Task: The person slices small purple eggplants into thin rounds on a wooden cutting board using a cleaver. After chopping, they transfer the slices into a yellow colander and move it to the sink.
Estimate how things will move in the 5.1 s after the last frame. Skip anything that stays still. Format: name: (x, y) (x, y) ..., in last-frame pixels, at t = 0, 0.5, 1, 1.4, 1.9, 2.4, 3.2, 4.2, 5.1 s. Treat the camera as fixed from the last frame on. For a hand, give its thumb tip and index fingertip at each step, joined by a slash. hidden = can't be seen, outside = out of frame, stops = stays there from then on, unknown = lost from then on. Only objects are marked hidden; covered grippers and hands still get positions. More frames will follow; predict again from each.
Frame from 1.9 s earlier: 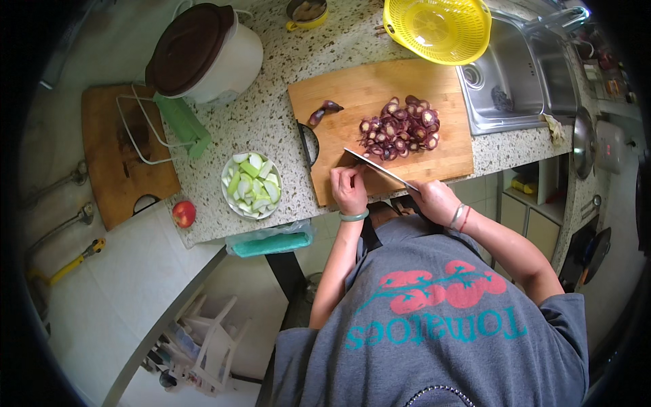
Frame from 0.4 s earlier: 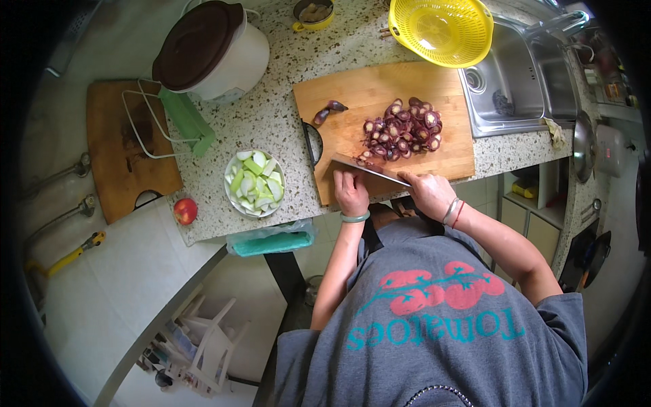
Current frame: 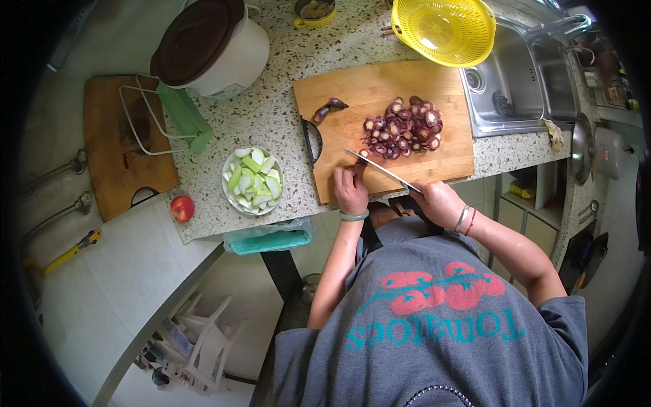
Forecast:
steel cleaver: (384, 171) (378, 167) (368, 172) (379, 167) (369, 169) (400, 157) (410, 160) (327, 218) (384, 149)
left hand: (359, 169)/(358, 170) (360, 169)/(357, 170) (358, 171)/(355, 172) (359, 170)/(358, 170) (359, 170)/(357, 169) (352, 168)/(348, 162) (407, 150)/(404, 146) (294, 240)/(292, 236) (324, 123)/(317, 112)
right hand: (412, 193)/(410, 190) (409, 188)/(411, 187) (400, 186)/(397, 178) (407, 190)/(411, 193) (407, 178)/(401, 169) (439, 174)/(434, 150) (443, 178)/(430, 154) (365, 223)/(369, 217) (408, 179)/(414, 185)

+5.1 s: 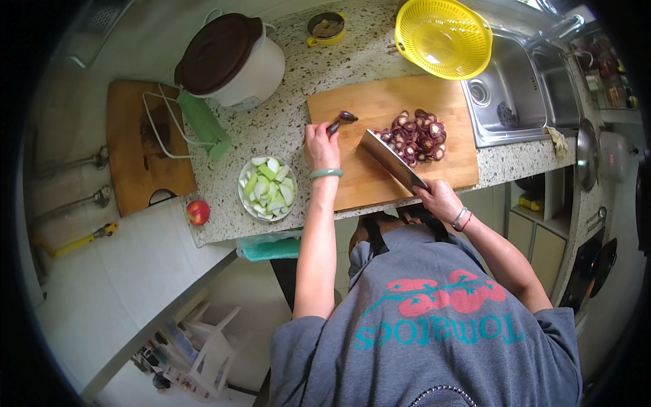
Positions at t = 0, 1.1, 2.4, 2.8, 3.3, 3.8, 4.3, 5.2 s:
steel cleaver: (392, 161) (395, 177) (385, 184) (398, 182) (392, 177) (381, 181) (386, 177) (374, 179)
small purple eggplant: (333, 127) (371, 174) (370, 179) (371, 175) (371, 174) (369, 179) (370, 175) (369, 180)
left hand: (336, 136)/(329, 126) (375, 175)/(372, 174) (372, 179)/(368, 181) (373, 176)/(369, 179) (371, 177)/(367, 181) (369, 180)/(367, 183) stops
right hand: (414, 189)/(421, 195) (423, 199)/(425, 197) (417, 197)/(419, 194) (426, 201)/(428, 201) (419, 195)/(421, 193) (412, 192)/(413, 187) (413, 196)/(416, 195) (404, 190)/(407, 189)

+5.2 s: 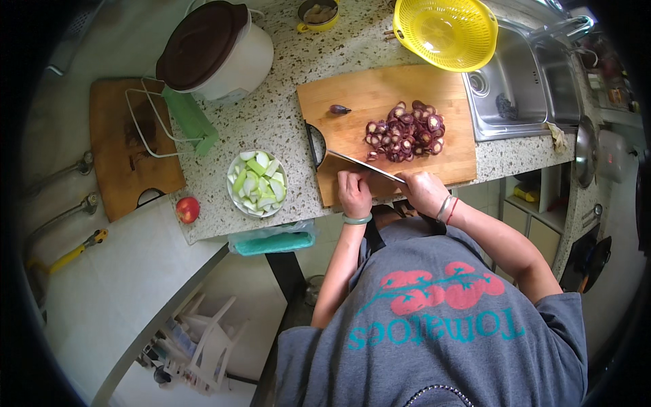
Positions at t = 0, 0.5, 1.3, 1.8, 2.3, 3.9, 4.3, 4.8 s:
steel cleaver: (368, 172) (377, 167) (384, 168) (413, 164) (419, 164) (372, 188) (394, 166) (392, 174)
small purple eggplant: (363, 174) (364, 171) hidden hidden (344, 161) hidden hidden hidden
small purple eggplant: (340, 109) (340, 109) (340, 109) (340, 109) (340, 109) (307, 152) (362, 168) (361, 168)
left hand: (362, 175)/(361, 176) (363, 174)/(361, 175) (342, 181)/(335, 176) (401, 157)/(402, 151) (336, 159)/(342, 151) (314, 148)/(302, 145) (363, 170)/(358, 163) (363, 166)/(360, 167)
right hand: (399, 185)/(403, 183) (403, 188)/(411, 193) (427, 183)/(418, 160) (446, 177)/(431, 154) (447, 193)/(447, 191) (403, 203)/(411, 205) (422, 191)/(423, 189) (423, 198)/(421, 193)

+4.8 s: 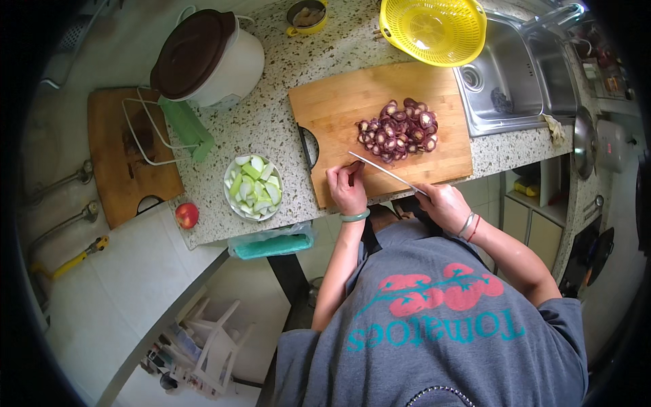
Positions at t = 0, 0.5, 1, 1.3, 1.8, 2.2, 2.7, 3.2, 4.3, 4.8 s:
steel cleaver: (387, 173) (378, 171) (382, 170) (373, 176) (372, 175) (385, 176) (368, 175) (368, 174) (376, 173) (359, 173)
right hand: (419, 196)/(417, 191) (407, 191)/(408, 189) (413, 197)/(415, 196) (409, 189)/(408, 184) (407, 195)/(406, 187) (413, 196)/(416, 195) (406, 190)/(404, 181) (400, 190)/(399, 186) (404, 194)/(408, 194) (395, 185)/(394, 180)

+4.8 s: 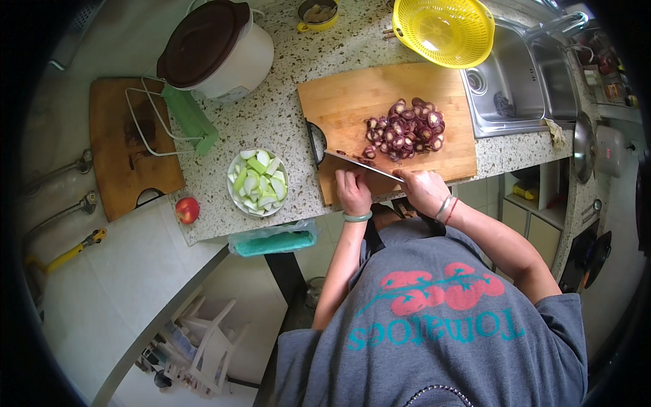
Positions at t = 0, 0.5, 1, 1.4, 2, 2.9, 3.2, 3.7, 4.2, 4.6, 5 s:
steel cleaver: (366, 170) (370, 165) (386, 155) (384, 160) (422, 167) (345, 204) (329, 221) (443, 146) (466, 143) (459, 147) (458, 145)
yellow colander: (444, 30) (444, 30) (444, 30) (444, 30) (444, 30) (444, 30) (444, 30) (444, 30) (416, 23) (338, 78) (336, 83)
left hand: (361, 171)/(358, 173) (361, 170)/(359, 171) (365, 169)/(356, 163) (365, 162)/(355, 158) (415, 155)/(414, 143) (295, 227)/(296, 218) (270, 246)/(271, 238) (391, 65)/(385, 70) (384, 63)/(386, 66) (330, 120)/(331, 122) (376, 142)/(370, 140)
right hand: (402, 183)/(401, 178) (399, 186)/(405, 188) (419, 181)/(416, 169) (425, 184)/(419, 162) (450, 186)/(440, 162) (379, 221)/(390, 224) (363, 235)/(371, 235) (449, 184)/(455, 202) (468, 176)/(470, 196) (460, 176)/(464, 194) (458, 172)/(460, 190)

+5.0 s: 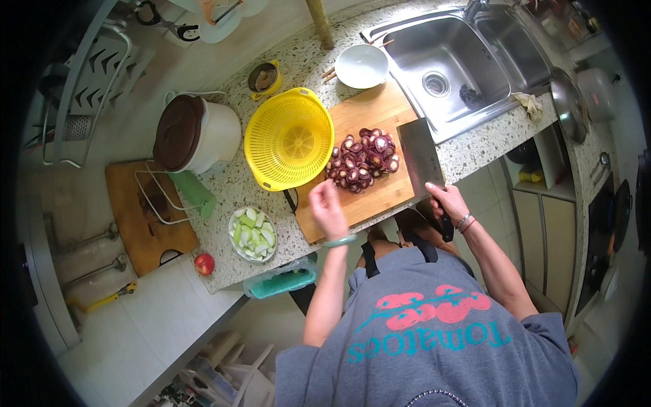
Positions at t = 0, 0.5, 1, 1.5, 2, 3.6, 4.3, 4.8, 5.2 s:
steel cleaver: (421, 158) (408, 165) (395, 168) (360, 145) (334, 140) (358, 157) (385, 172) (376, 176) (381, 148)
bunch of purple eggplant slices: (367, 157) (367, 157) (375, 150) (328, 116) (305, 145) (297, 146) stops
bunch of purple eggplant slices: hidden (340, 176) (340, 176) (340, 176) (340, 176) (340, 176) (359, 168) (355, 167) (357, 133)
left hand: (331, 181)/(330, 180) (398, 144)/(374, 126) (394, 145)/(376, 128) (346, 109)/(321, 97) (298, 125)/(284, 119) (305, 148)/(294, 138) (364, 159)/(340, 147) (362, 159)/(349, 150) (362, 127)/(346, 115)
right hand: (428, 184)/(435, 200) (409, 190)/(419, 207) (396, 195)/(404, 210) (363, 179)/(372, 196) (353, 173)/(359, 183) (390, 189)/(402, 205) (394, 198)/(402, 213) (381, 206)/(393, 220) (385, 191)/(393, 206)

